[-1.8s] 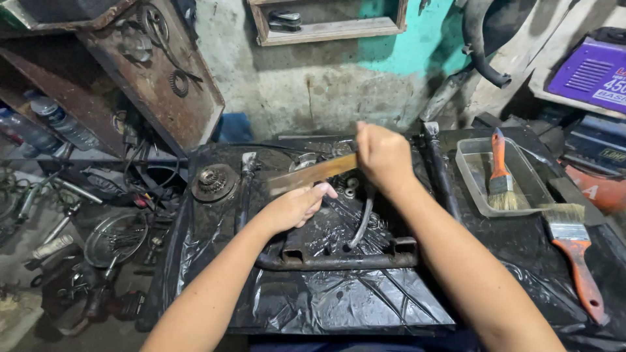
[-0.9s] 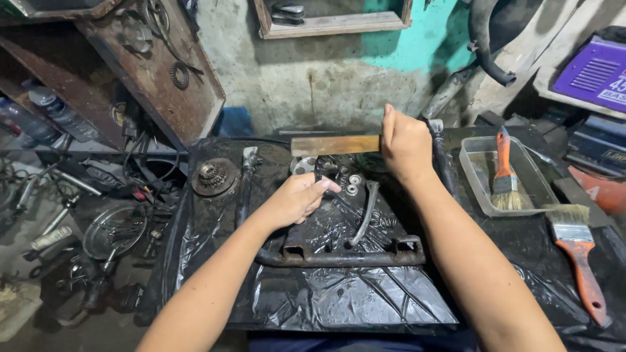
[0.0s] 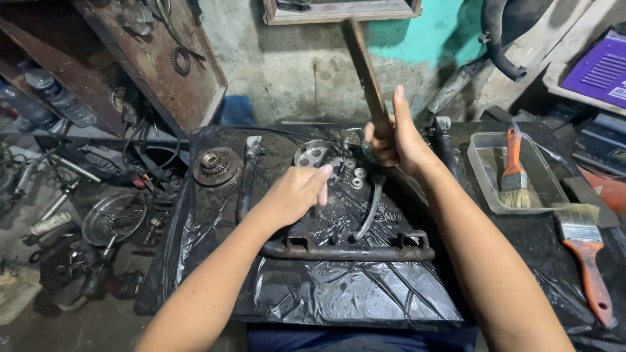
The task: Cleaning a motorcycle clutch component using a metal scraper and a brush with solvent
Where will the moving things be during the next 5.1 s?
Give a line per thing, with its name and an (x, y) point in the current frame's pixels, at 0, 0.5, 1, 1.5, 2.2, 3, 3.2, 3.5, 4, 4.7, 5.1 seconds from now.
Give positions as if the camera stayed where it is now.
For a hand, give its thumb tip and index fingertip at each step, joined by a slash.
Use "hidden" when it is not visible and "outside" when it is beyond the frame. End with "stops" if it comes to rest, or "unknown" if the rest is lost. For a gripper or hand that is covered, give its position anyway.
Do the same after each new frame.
rusty flat metal scraper: (372, 90) (351, 101) (328, 146) (331, 142) (357, 131) (346, 133) (341, 132) (345, 132) (357, 132) (350, 142) (353, 139)
black clutch lever: (333, 168) (333, 165) (311, 162) (320, 160) (315, 155) (322, 162) (319, 161) (322, 162) stops
left hand: (329, 165)/(325, 202) (331, 162)/(320, 193) (309, 145)/(308, 171) (317, 155)/(317, 173) (311, 147)/(310, 173) (318, 153)/(320, 181) (317, 152)/(318, 182) (317, 151)/(317, 182) (316, 151)/(315, 180) (316, 158)/(314, 176) (318, 157)/(316, 178)
right hand: (397, 89)/(365, 138) (344, 146)/(348, 145) (352, 131)/(367, 144) (361, 129)/(374, 137) (388, 117)/(398, 127) (378, 120)/(384, 132) (377, 119)/(379, 127) (386, 118)/(384, 130) (391, 116)/(379, 128) (389, 118)/(397, 131) (393, 118)/(398, 129)

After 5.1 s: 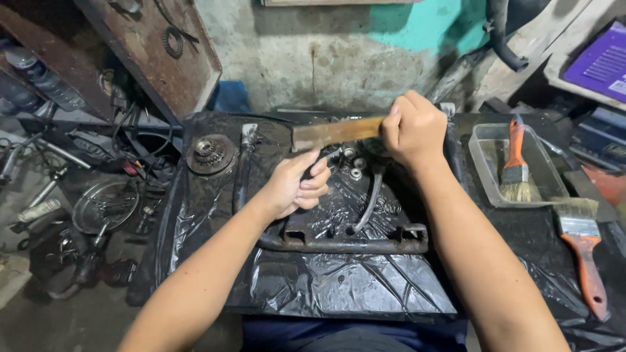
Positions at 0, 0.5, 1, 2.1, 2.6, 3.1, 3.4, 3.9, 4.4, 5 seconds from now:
rusty flat metal scraper: (352, 130) (344, 136) (341, 135) (330, 144) (332, 140) (332, 140) (337, 136) (326, 149) (327, 154) (332, 138)
black clutch lever: (321, 158) (318, 158) (318, 158) (310, 164) (308, 162) (309, 161) (314, 157) (310, 168) (308, 174) (314, 159)
right hand: (394, 109)/(398, 121) (382, 113)/(392, 125) (380, 113)/(386, 126) (367, 117)/(377, 128) (371, 113)/(380, 124) (372, 114)/(381, 128) (375, 111)/(381, 125) (364, 120)/(373, 131) (365, 121)/(372, 134) (371, 113)/(379, 126)

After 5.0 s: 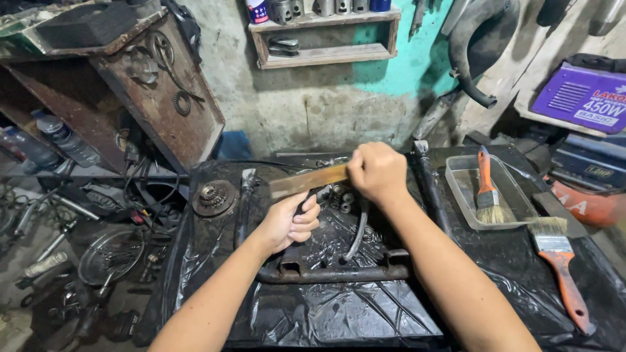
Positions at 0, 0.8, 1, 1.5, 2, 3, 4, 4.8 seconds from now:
rusty flat metal scraper: (323, 177) (329, 171) (321, 179) (322, 176) (329, 173) (334, 169) (338, 165) (323, 180)
right hand: (355, 153)/(363, 164) (361, 150)/(367, 161) (353, 156)/(361, 164) (353, 152)/(362, 162) (362, 151)/(367, 160) (366, 146)/(370, 159) (371, 144)/(375, 156) (355, 154)/(360, 163)

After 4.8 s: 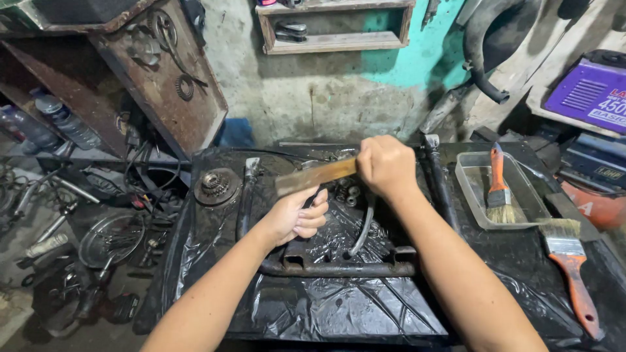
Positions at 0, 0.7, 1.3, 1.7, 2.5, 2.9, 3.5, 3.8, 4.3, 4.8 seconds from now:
rusty flat metal scraper: (330, 172) (337, 166) (317, 179) (334, 161) (331, 163) (321, 170) (340, 167) (324, 170) (324, 170) (328, 176)
black clutch lever: (316, 192) (314, 187) (306, 195) (311, 177) (313, 182) (312, 185) (309, 186) (312, 187) (311, 186) (310, 192)
left hand: (319, 182)/(318, 199) (313, 179)/(311, 199) (310, 178)/(307, 200) (304, 173)/(296, 199) (313, 181)/(297, 199) (312, 183)/(298, 200) (305, 176)/(295, 200) (311, 179)/(299, 202) (311, 185)/(299, 202) (311, 186)/(300, 205)

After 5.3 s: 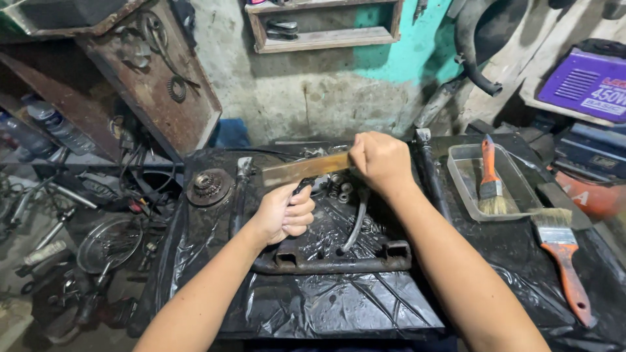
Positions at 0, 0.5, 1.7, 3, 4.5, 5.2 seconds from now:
rusty flat metal scraper: (322, 165) (326, 166) (307, 180) (328, 162) (323, 157) (341, 139)
black clutch lever: (305, 182) (303, 185) (298, 192) (312, 186) (310, 181) (339, 213)
left hand: (302, 179)/(292, 201) (296, 175)/(291, 201) (297, 179)/(294, 204) (305, 179)/(297, 206) (301, 177)/(292, 204) (328, 213)/(338, 198)
right hand: (358, 139)/(365, 154) (360, 139)/(368, 151) (338, 149)/(349, 161) (360, 139)/(366, 152) (361, 138)/(365, 154) (382, 127)/(382, 157)

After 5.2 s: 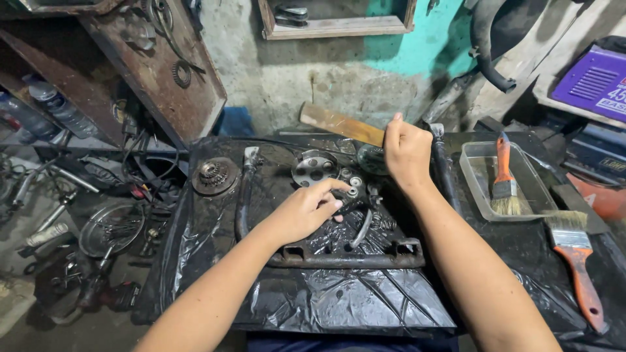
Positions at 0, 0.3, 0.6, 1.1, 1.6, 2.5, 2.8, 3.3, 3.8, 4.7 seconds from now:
rusty flat metal scraper: (354, 128) (358, 123) (362, 143) (357, 153) (359, 156) (363, 156) (363, 156) hidden hidden hidden
black clutch lever: (346, 203) (339, 212) (339, 212) (339, 212) (339, 212) (341, 208) (333, 192) (302, 153) (309, 156) (309, 154)
narrow orange-handled paintbrush: (504, 175) (504, 175) (504, 175) (504, 175) (504, 175) (516, 124) (521, 119) (368, 134) (352, 150) (361, 150)
left hand: (338, 203)/(349, 188) (330, 194)/(341, 184) (266, 147)/(234, 111) (242, 173)/(233, 159) (250, 156)/(254, 142) (328, 222)/(326, 216) (323, 201)/(315, 202) (293, 152)/(288, 179) stops
right hand: (396, 117)/(394, 148) (393, 121)/(390, 149) (383, 142)/(398, 157) (376, 151)/(392, 162) (377, 155)/(392, 158) (513, 109)/(521, 121) (523, 110)/(531, 114) (358, 131)/(366, 129) (343, 151)/(345, 140) (350, 152)/(348, 148)

